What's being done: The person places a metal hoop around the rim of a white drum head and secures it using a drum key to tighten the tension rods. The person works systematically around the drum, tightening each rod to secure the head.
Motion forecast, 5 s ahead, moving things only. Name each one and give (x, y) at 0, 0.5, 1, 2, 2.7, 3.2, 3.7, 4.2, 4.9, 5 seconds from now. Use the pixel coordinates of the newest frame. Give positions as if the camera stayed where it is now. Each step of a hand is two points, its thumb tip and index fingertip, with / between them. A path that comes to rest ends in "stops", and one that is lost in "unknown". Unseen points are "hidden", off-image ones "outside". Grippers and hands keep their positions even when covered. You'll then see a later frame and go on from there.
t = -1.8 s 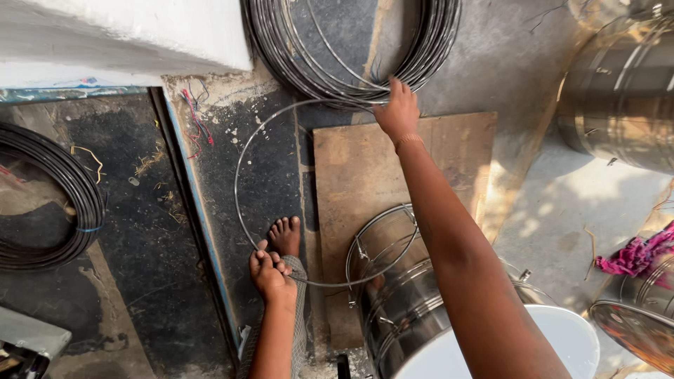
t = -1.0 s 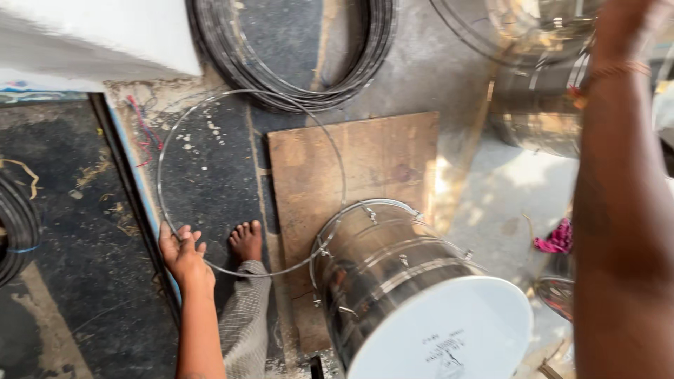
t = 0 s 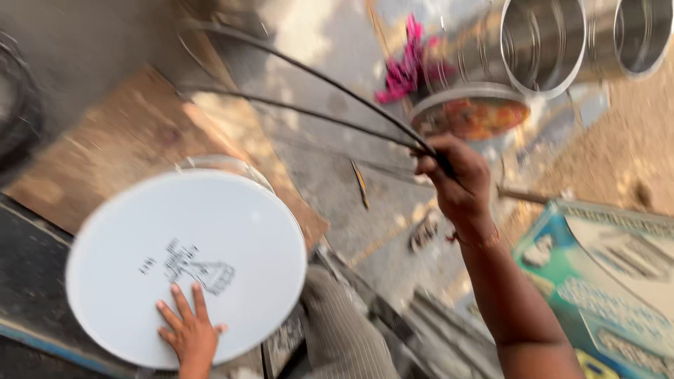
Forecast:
dark metal hoop: (311, 111) (350, 146) (406, 187) (400, 211) (408, 204) (407, 216) (423, 236) outside (196, 292) (196, 286)
dark metal hoop: (307, 121) (348, 152) (405, 188) (398, 214) (376, 191) (195, 287) outside hidden hidden hidden
left hand: (226, 328)/(195, 288) (248, 335)/(211, 295) (264, 329)/(248, 275) (397, 282)/(384, 267) (378, 196)/(376, 192) (135, 307)/(148, 290) outside outside/(193, 353) outside outside
right hand: (420, 160)/(419, 156) (417, 159)/(416, 155) (469, 191)/(464, 185) (418, 195)/(411, 188) (440, 192)/(434, 187) (445, 209)/(439, 203) (456, 233)/(447, 223) outside (299, 190)/(299, 178) (299, 189)/(300, 178)

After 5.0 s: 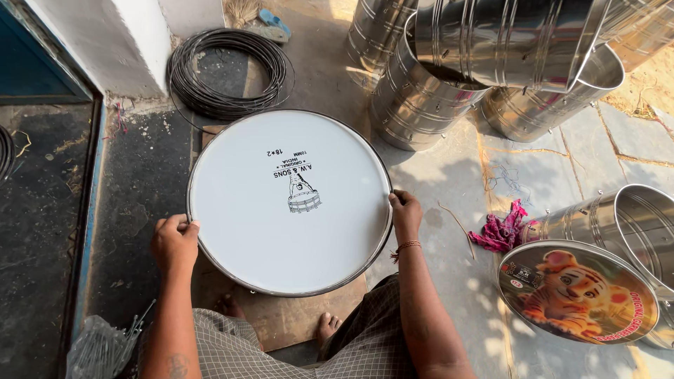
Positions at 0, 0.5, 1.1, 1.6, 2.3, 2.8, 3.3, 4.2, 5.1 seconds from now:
dark metal hoop: (290, 202) (286, 204) (284, 198) (280, 200) (288, 224) stops
bunch of silver tension rods: hidden hidden hidden hidden hidden (95, 375) (94, 367) outside (261, 192)
left hand: (196, 225)/(187, 221) (193, 231)/(183, 230) (192, 228)/(181, 230) (187, 227)/(178, 230) (72, 277)/(60, 283) outside (104, 374)/(98, 373) (12, 374)/outside (262, 175)/(258, 178)
right hand: (390, 195)/(394, 192) (384, 197)/(389, 194) (383, 198)/(389, 195) (378, 201)/(383, 194) (412, 206)/(411, 207) (401, 281)/(405, 277) (386, 288)/(395, 287) (393, 268)/(398, 267) (402, 241)/(402, 237)

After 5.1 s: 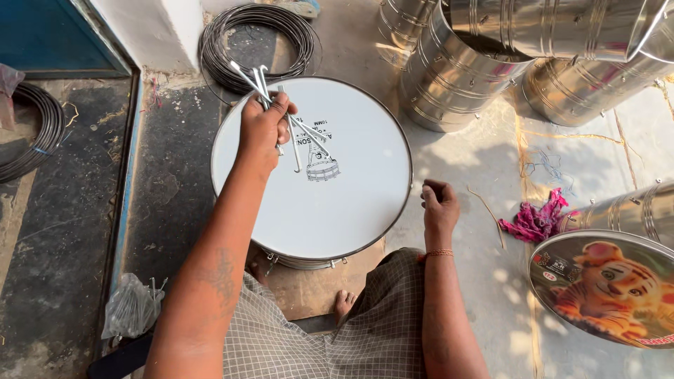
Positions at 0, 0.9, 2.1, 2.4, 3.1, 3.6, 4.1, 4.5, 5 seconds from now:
bunch of silver tension rods: (282, 114) (314, 159) (319, 154) stops
single hooked tension rod: hidden (272, 286) (290, 286) (295, 286) outside outside outside (345, 275) (289, 243)
left hand: (284, 94)/(280, 99) (307, 158)/(277, 132) (271, 142)/(268, 132) (265, 154)/(265, 145) outside outside outside (341, 270)/(338, 262) (303, 246)/(299, 246)
right hand: (426, 188)/(426, 184) (293, 311)/(292, 310) (280, 310)/(274, 297) (300, 292)/(295, 283) unknown

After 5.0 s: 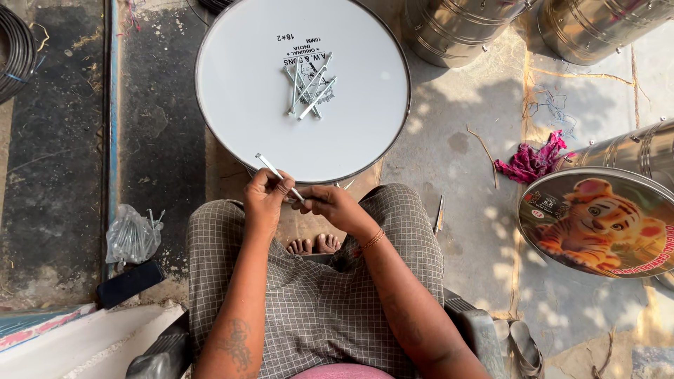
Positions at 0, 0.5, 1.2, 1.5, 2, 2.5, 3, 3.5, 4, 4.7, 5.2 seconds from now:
single hooked tension rod: (280, 178) (278, 173) (291, 179) (288, 179) (294, 178) (292, 177) (293, 181) (349, 166) (424, 117) (415, 117) (411, 126)
left hand: (294, 180)/(290, 181) (291, 174)/(286, 175) (304, 179)/(295, 183) (302, 177)/(294, 181) (304, 177)/(296, 181) (303, 177)/(296, 181) (305, 180)/(295, 183) (335, 186)/(323, 176) (318, 171)/(313, 166) (314, 172)/(310, 169) (330, 170)/(326, 167)
right hand: (301, 205)/(296, 195) (295, 213)/(300, 186) (296, 211)/(305, 203) (295, 211)/(300, 203) (294, 215)/(308, 204) (295, 216)/(306, 207) (311, 200)/(319, 193) (357, 151)/(358, 149) (426, 111)/(432, 112) (407, 126)/(413, 123) (401, 134)/(408, 132)

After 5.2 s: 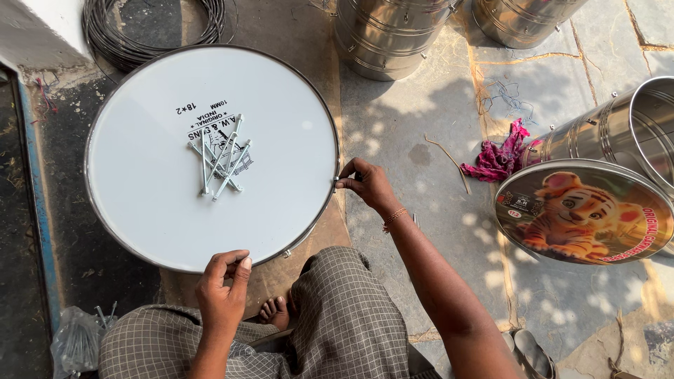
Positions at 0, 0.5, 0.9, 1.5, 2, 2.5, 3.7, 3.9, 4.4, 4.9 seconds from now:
left hand: (251, 260)/(248, 255) (340, 193)/(334, 174) (346, 186)/(340, 166) (357, 158)/(354, 143) (354, 159)/(354, 146) (347, 159)/(354, 151) (346, 159)/(345, 158) stops
right hand: (337, 185)/(345, 180) (342, 183)/(345, 181) (352, 202)/(352, 200) (343, 198)/(344, 191) (336, 193)/(342, 180) (336, 192)/(342, 175) (337, 197)/(348, 168) (351, 180)/(365, 160) (335, 194)/(342, 183) (332, 197)/(338, 189)

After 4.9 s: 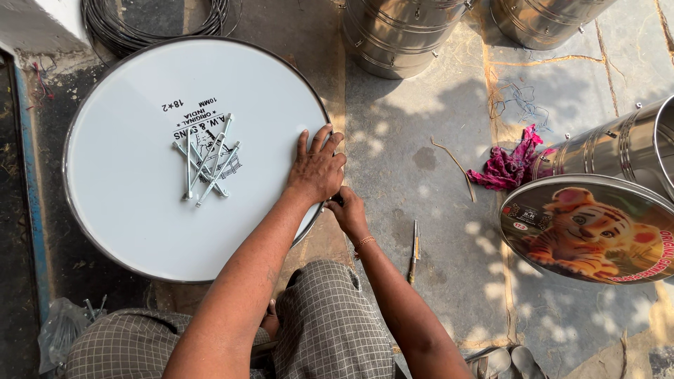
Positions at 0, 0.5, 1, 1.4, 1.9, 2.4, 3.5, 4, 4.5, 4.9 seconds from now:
dark metal hoop: (198, 159) (198, 159) (198, 159) (198, 159) (198, 159) (198, 159) (198, 159) (206, 170) (202, 174) (218, 172)
single hooked tension rod: (325, 204) (325, 205) (323, 205) (325, 201) (327, 188) stops
left hand: (334, 170)/(334, 170) (332, 173)/(335, 170) (331, 173)/(335, 169) (331, 172)/(335, 169) (336, 166)/(335, 142) (203, 176)/(193, 157) (235, 187)/(211, 155) (93, 200)/(91, 201) (95, 201)/(95, 201) (97, 206)/(96, 204)
right hand: (325, 205)/(331, 197) (324, 203)/(332, 198) (325, 201)/(325, 194) (323, 202)/(327, 191) (324, 200)/(330, 179) (332, 209)/(335, 194) (333, 195)/(339, 174) (330, 193)/(340, 172) (309, 183)/(318, 161) (223, 175)/(218, 170)

